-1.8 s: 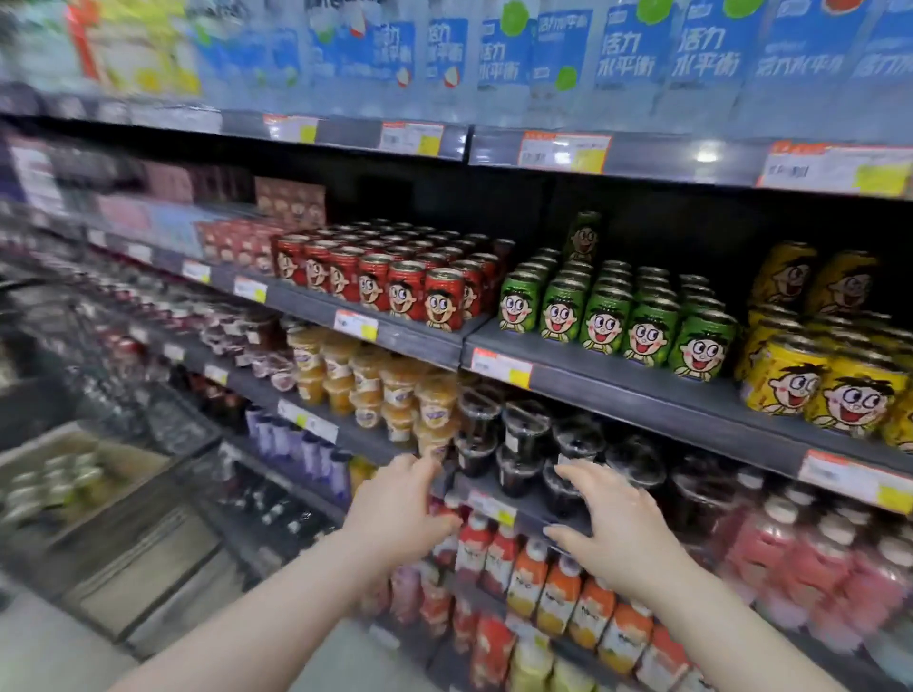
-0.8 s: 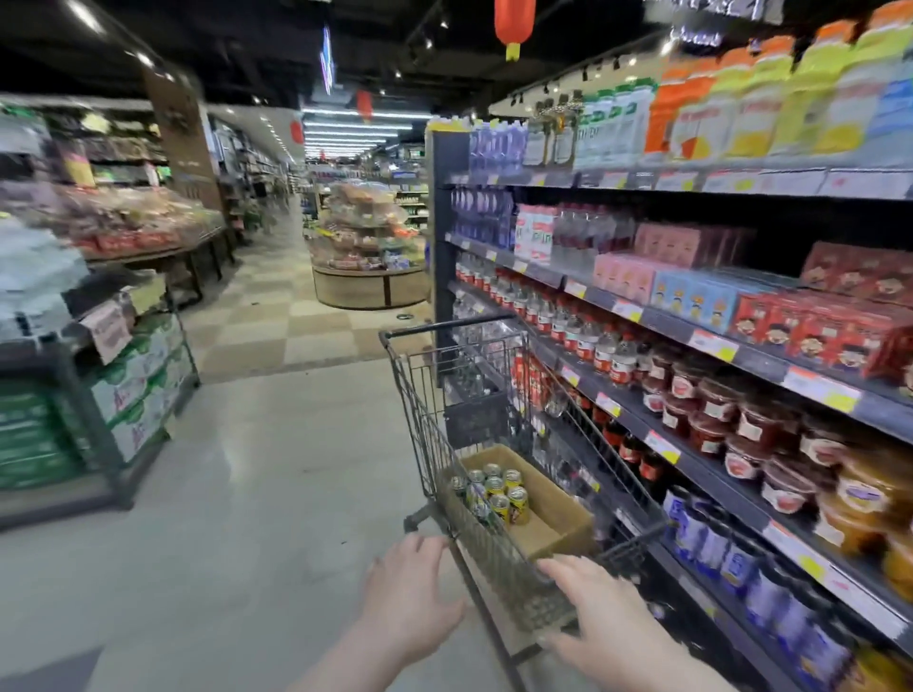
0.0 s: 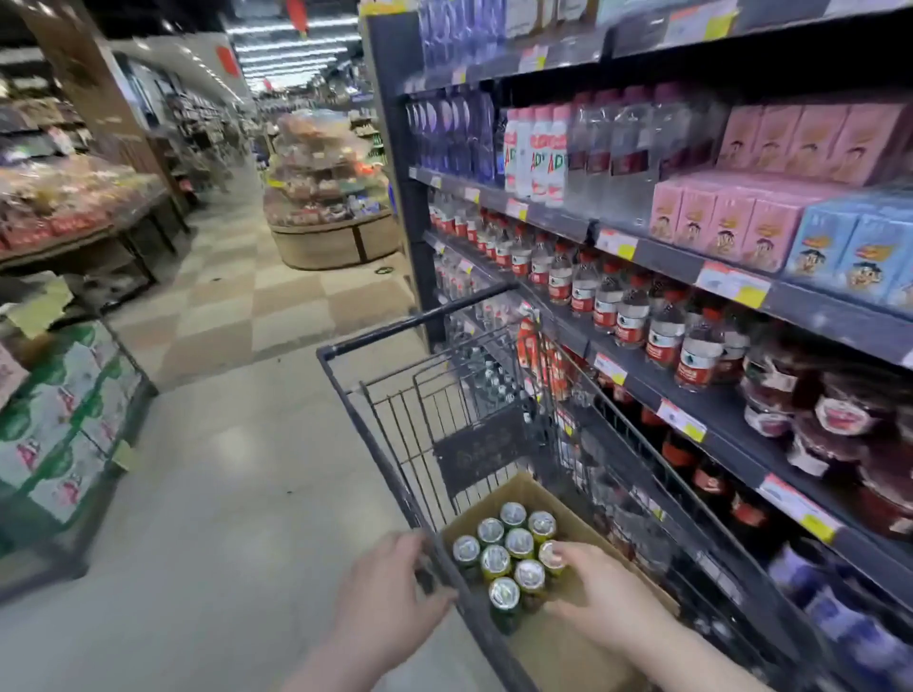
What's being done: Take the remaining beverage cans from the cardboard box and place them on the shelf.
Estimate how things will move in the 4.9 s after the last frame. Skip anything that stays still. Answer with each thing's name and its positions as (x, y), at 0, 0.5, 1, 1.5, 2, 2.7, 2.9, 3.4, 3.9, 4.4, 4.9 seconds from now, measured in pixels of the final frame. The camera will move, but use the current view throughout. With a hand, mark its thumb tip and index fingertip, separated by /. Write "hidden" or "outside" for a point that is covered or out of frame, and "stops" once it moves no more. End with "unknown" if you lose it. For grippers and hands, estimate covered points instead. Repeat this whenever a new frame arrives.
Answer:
green cartoon-face can: (505, 602) (505, 602) (505, 602) (504, 596) (533, 534) (512, 449) (511, 446) (514, 451) (516, 465) (573, 548) hidden
green cartoon-face can: (466, 556) (466, 556) (466, 556) (466, 556) (466, 556) (466, 556) (465, 553) (491, 533) (551, 527) (639, 654) hidden
left hand: (459, 575)/(441, 521) (498, 514)/(493, 487) (520, 498)/(523, 484) (531, 493)/(532, 483) (517, 529)/(536, 507) (524, 463)/(524, 440) (525, 458)/(526, 438) (527, 460)/(525, 441) (530, 478)/(536, 457) (596, 573)/(598, 526) unknown
right hand: (539, 594)/(543, 534) (549, 572)/(565, 542) (502, 598)/(523, 572) (490, 603)/(518, 566) (522, 540)/(543, 518) (468, 552)/(476, 529) (467, 560)/(467, 521) (477, 533)/(502, 510) (539, 515)/(571, 504) (636, 624)/(695, 628) unknown

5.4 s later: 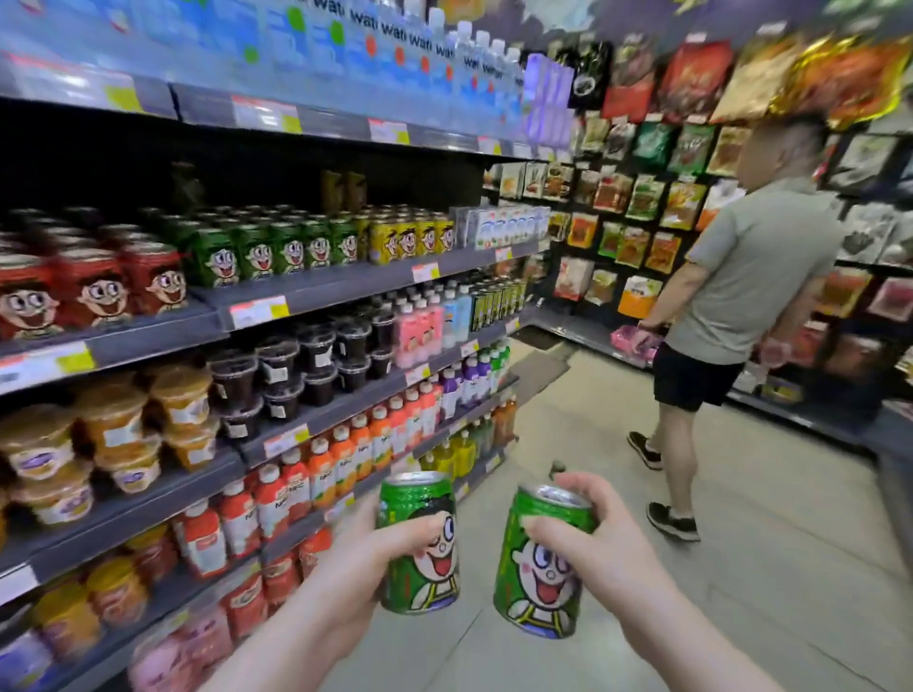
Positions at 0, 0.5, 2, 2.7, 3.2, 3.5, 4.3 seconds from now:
green cartoon-face can: (418, 542) (409, 343) (263, 234) (250, 251) (251, 252) (255, 250) (270, 249)
green cartoon-face can: (544, 559) (476, 369) (284, 254) (281, 257) (280, 258) (284, 256) (299, 253)
left hand: (450, 539)/(433, 489) (429, 359)/(421, 340) (270, 249)/(228, 231) (254, 274)/(206, 245) (255, 277)/(202, 242) (258, 274)/(194, 241) (243, 423)/(169, 460)
right hand: (514, 528)/(544, 487) (458, 356)/(478, 340) (269, 253)/(268, 229) (278, 268)/(271, 239) (279, 270)/(271, 239) (283, 268)/(275, 234) (258, 371)/(222, 352)

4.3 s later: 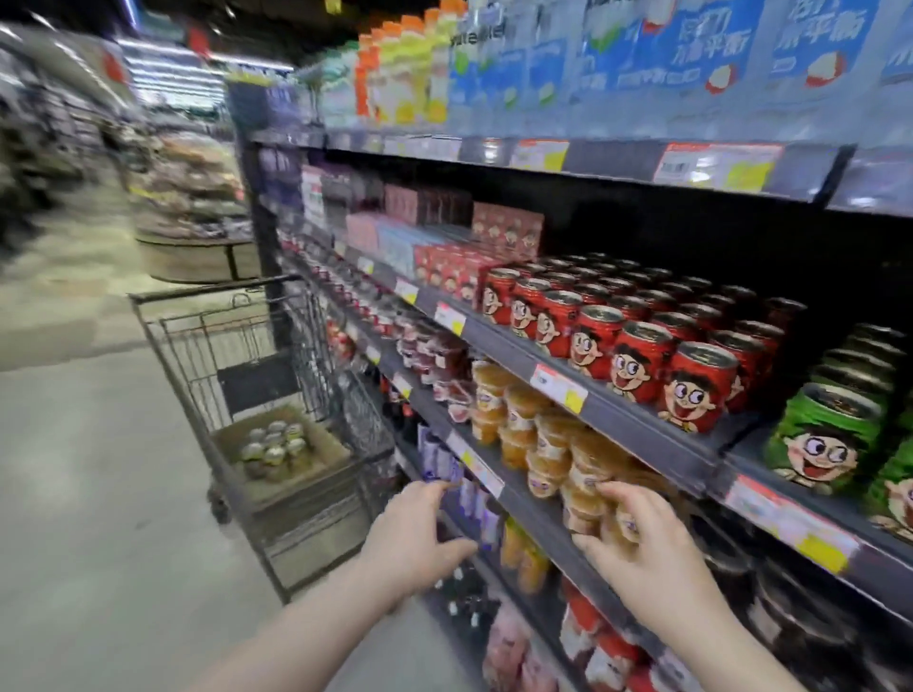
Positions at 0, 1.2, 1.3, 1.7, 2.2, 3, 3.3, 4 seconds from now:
yellow cartoon-face can: hidden (298, 453) (298, 453) (298, 453) (298, 453) (314, 447) (314, 447) (290, 379)
yellow cartoon-face can: hidden (276, 464) (276, 464) (276, 464) (276, 464) (276, 463) (276, 462) (250, 374)
left hand: (487, 537)/(458, 493) (232, 400)/(216, 387) (253, 391)/(238, 379) (281, 420)/(263, 413) (286, 445)/(266, 442) (293, 456)/(266, 463) (290, 457)/(272, 458) (267, 375)/(249, 364)
right hand: (574, 530)/(586, 479) (273, 391)/(283, 377) (286, 386)/(293, 375) (295, 413)/(301, 403) (293, 461)/(307, 444) (304, 462)/(314, 441) (301, 458)/(316, 444) (270, 386)/(294, 376)

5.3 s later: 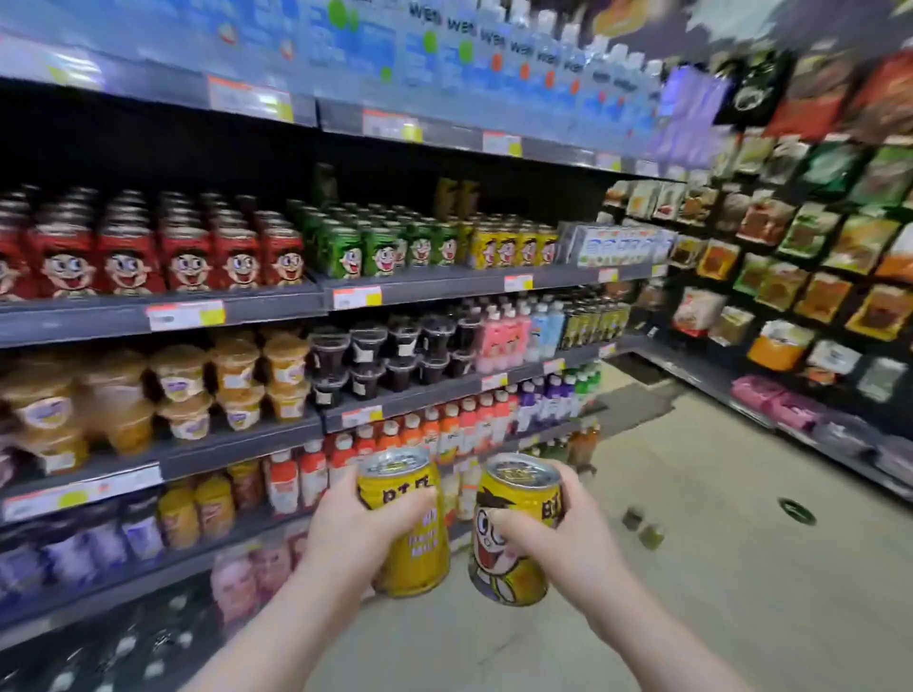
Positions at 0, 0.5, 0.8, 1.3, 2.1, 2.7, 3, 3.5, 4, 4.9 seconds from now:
yellow cartoon-face can: (515, 529) (656, 435) (621, 337) (581, 273) (579, 230) (568, 243) (571, 239) stops
yellow cartoon-face can: (405, 521) (552, 429) (549, 336) (513, 285) (556, 247) (539, 245) (539, 231) (499, 203) (492, 210) (486, 212)
left hand: (446, 503)/(413, 470) (572, 412)/(555, 395) (573, 325)/(552, 317) (528, 276)/(511, 272) (569, 239)/(540, 235) (550, 236)/(526, 235) (550, 226)/(528, 220) (512, 199)/(490, 192) (512, 211)/(476, 196) (504, 226)/(465, 201)
right hand: (489, 527)/(504, 478) (640, 422)/(648, 401) (606, 329)/(616, 317) (568, 269)/(579, 259) (573, 233)/(564, 214) (571, 247)/(551, 227) (565, 234)/(549, 214) (549, 227)/(537, 215) (520, 222)/(508, 210) (509, 228)/(499, 216)

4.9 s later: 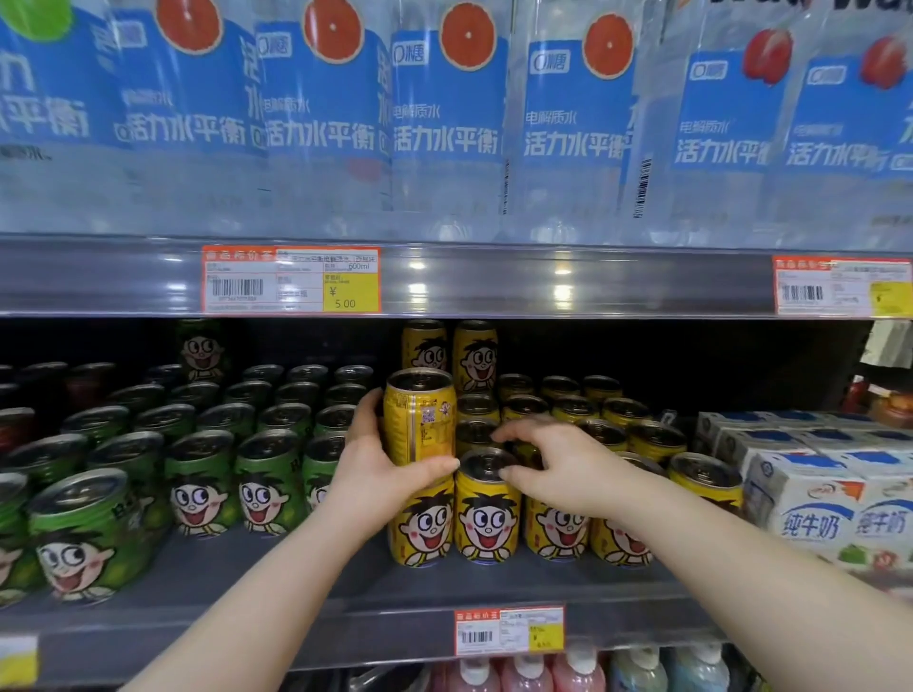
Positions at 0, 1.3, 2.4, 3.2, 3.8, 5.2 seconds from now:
left hand: (462, 465)/(390, 387) (441, 485)/(399, 415) (437, 496)/(369, 439) unknown

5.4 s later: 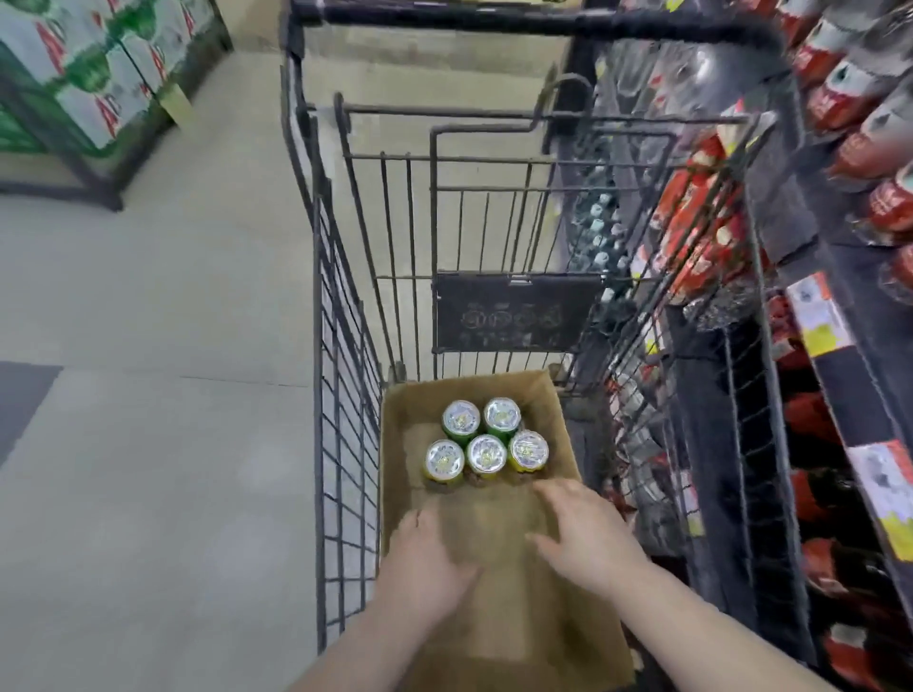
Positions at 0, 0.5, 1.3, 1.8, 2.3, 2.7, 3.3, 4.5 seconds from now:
yellow cartoon-face can: (444, 465) (441, 463) (447, 501) (462, 483) (443, 575) hidden hidden hidden
yellow cartoon-face can: (486, 458) (486, 458) (486, 458) (524, 495) (634, 656) hidden hidden hidden
left hand: (485, 555)/(438, 487) (467, 484)/(416, 441) (472, 498)/(431, 479) (505, 477)/(450, 449) (542, 605)/(472, 494) unknown
right hand: (524, 527)/(527, 474) (512, 489)/(514, 455) (466, 510)/(490, 453) (492, 513)/(520, 471) (577, 657)/(680, 611) unknown

